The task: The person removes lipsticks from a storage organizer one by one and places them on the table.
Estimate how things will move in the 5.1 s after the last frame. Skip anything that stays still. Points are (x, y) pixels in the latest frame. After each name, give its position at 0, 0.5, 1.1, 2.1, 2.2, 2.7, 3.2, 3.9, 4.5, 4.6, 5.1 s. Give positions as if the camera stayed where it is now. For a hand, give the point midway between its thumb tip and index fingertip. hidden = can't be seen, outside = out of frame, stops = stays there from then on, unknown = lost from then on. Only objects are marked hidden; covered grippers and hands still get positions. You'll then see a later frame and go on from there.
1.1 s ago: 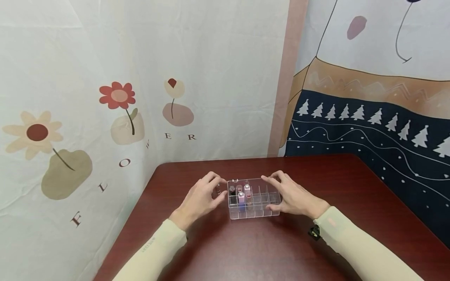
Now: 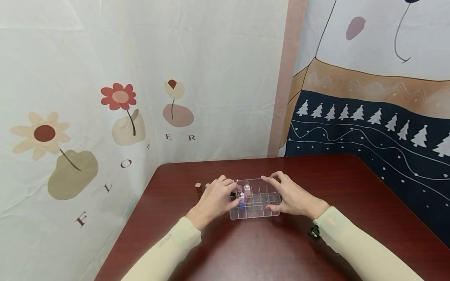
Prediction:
pink and blue gradient lipstick: (243, 201) (242, 201) (243, 201) (240, 197) (240, 197) (239, 194) (234, 188) (220, 179) (202, 174) (199, 174) (191, 176)
left hand: (234, 195) (235, 197) (236, 197) (234, 193) (234, 193) (232, 190) (226, 186) (211, 177) (193, 171) (191, 171) (183, 172)

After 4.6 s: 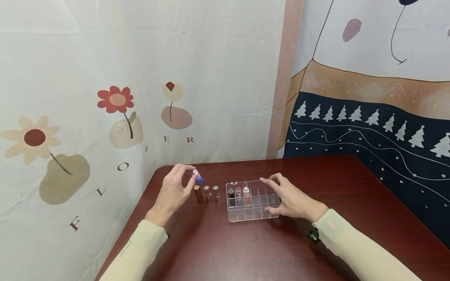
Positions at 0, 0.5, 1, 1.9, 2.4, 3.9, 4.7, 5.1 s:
pink and blue gradient lipstick: (198, 176) (190, 178) (188, 184) (189, 194) (189, 194) hidden (189, 194) (189, 194)
left hand: (189, 173) (181, 174) (180, 180) (182, 189) (181, 190) (197, 184) (216, 188) (224, 192)

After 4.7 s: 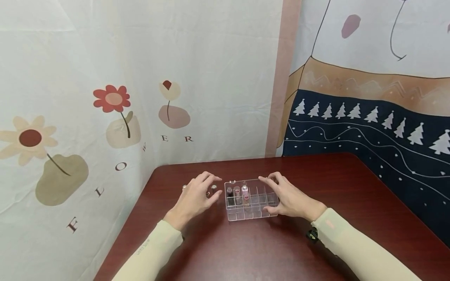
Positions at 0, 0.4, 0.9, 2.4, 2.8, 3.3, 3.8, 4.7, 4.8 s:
clear rose-gold lipstick: (246, 198) (246, 198) (246, 198) (246, 197) (246, 196) (246, 195) (244, 191) (223, 185) (220, 184)
left hand: (214, 187) (222, 191) (232, 194) (241, 198) (241, 198) (241, 196) (237, 192) (217, 183) (215, 183)

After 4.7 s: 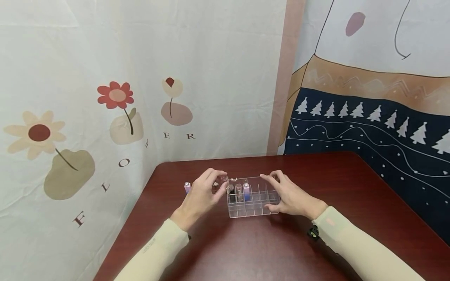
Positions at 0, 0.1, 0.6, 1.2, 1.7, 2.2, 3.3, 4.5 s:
clear rose-gold lipstick: (225, 182) (223, 181) (215, 186) (216, 194) (216, 196) (215, 196) (217, 195) hidden
left hand: (219, 180) (217, 180) (209, 184) (211, 191) (210, 193) (209, 193) (221, 186) (240, 187)

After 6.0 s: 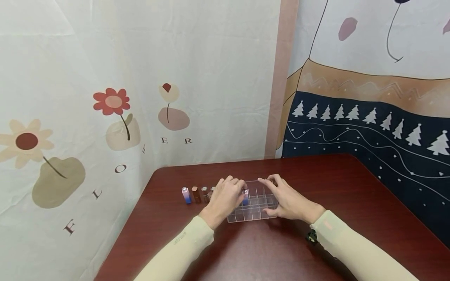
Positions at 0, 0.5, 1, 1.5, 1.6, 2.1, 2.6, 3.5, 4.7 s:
pink and blue gradient lipstick: (246, 196) (246, 196) (246, 193) (246, 189) (245, 189) (239, 187) (234, 186) (213, 186) (201, 190)
left hand: (239, 193) (240, 192) (239, 190) (240, 186) (239, 185) (232, 182) (226, 180) (205, 182) (191, 186)

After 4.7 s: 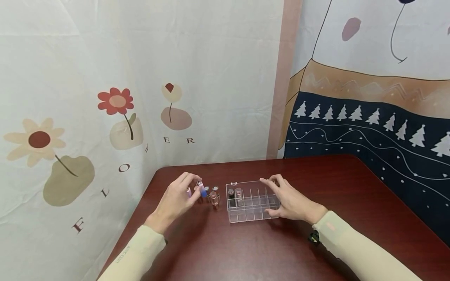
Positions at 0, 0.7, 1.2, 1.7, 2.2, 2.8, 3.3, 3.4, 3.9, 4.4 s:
pink and blue gradient lipstick: (202, 190) (204, 197) (205, 199) (206, 202) (206, 202) (206, 202) (206, 202) (206, 202) hidden hidden
left hand: (193, 186) (197, 194) (198, 196) (199, 199) (199, 199) (198, 195) (204, 192) (206, 192) (214, 193) (225, 193)

